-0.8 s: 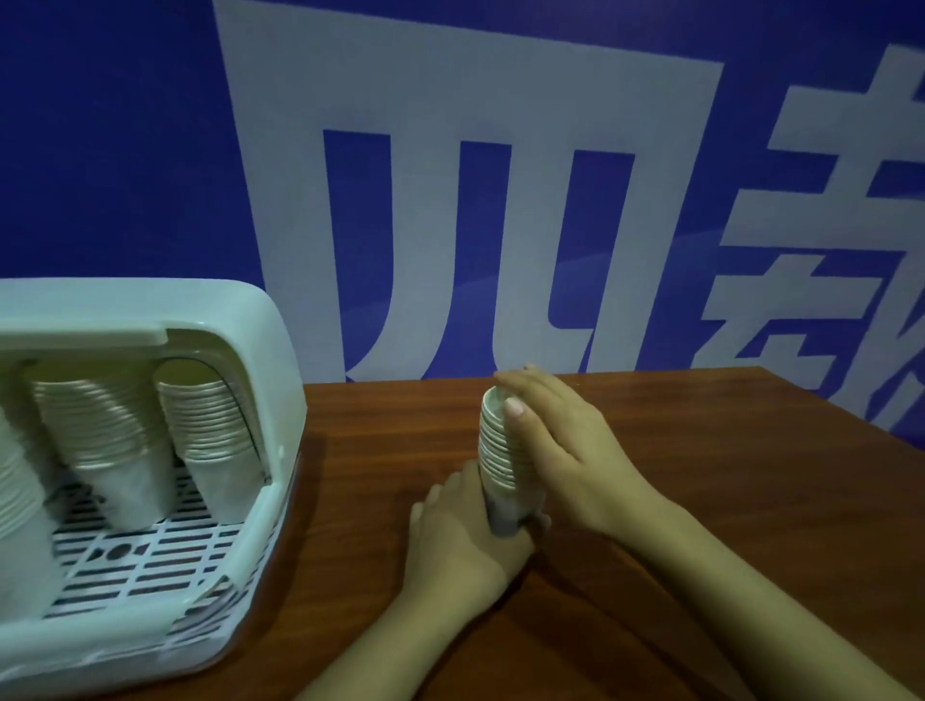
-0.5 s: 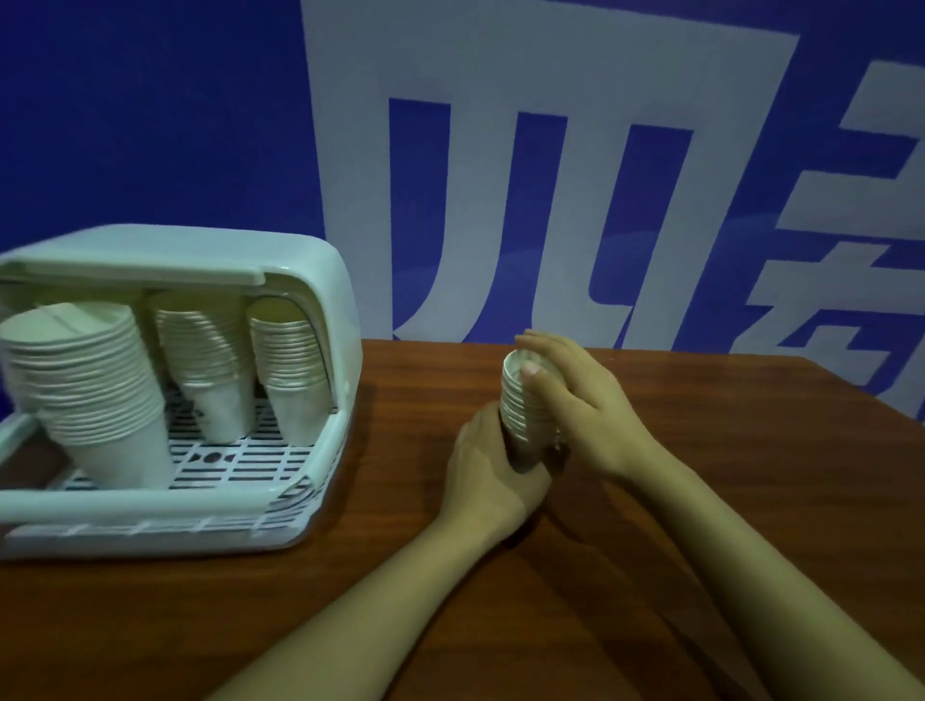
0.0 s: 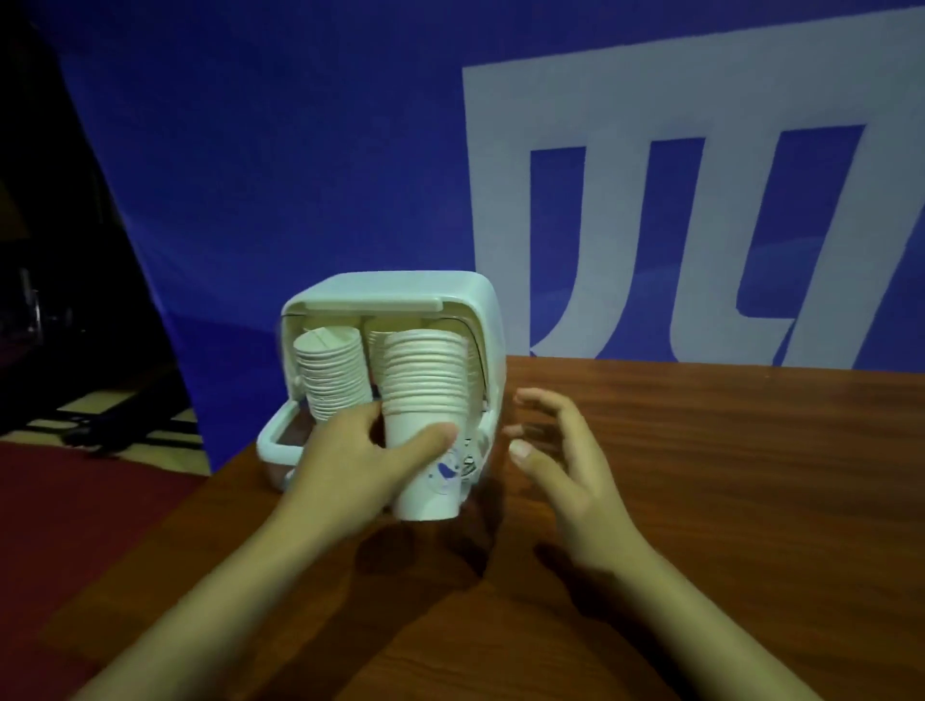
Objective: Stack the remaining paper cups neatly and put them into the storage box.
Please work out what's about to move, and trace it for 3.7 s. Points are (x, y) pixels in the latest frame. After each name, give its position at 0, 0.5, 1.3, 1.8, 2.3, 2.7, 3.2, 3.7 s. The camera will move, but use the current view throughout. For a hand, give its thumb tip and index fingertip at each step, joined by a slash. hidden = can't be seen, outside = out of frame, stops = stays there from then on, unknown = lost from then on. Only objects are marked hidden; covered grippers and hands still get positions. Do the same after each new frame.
stack of white paper cups: (426, 419) (408, 382) (413, 397) stops
clear storage box lid with white handle: (379, 306) (379, 306) (379, 306) (379, 306) (387, 310) (380, 326) (383, 346) (382, 375)
left hand: (457, 429)/(431, 423) (429, 366)/(396, 399) (436, 439)/(416, 409) (381, 400)/(347, 410) (305, 367)/(319, 288) (317, 368)/(311, 334) (309, 402)/(300, 380) (304, 441)/(304, 434)
right hand: (509, 445)/(513, 394) (511, 490)/(509, 451) (501, 510)/(498, 458) (510, 468)/(512, 435) (423, 344)/(444, 301) (430, 371)/(448, 333) (425, 392)/(443, 377) (423, 456)/(432, 453)

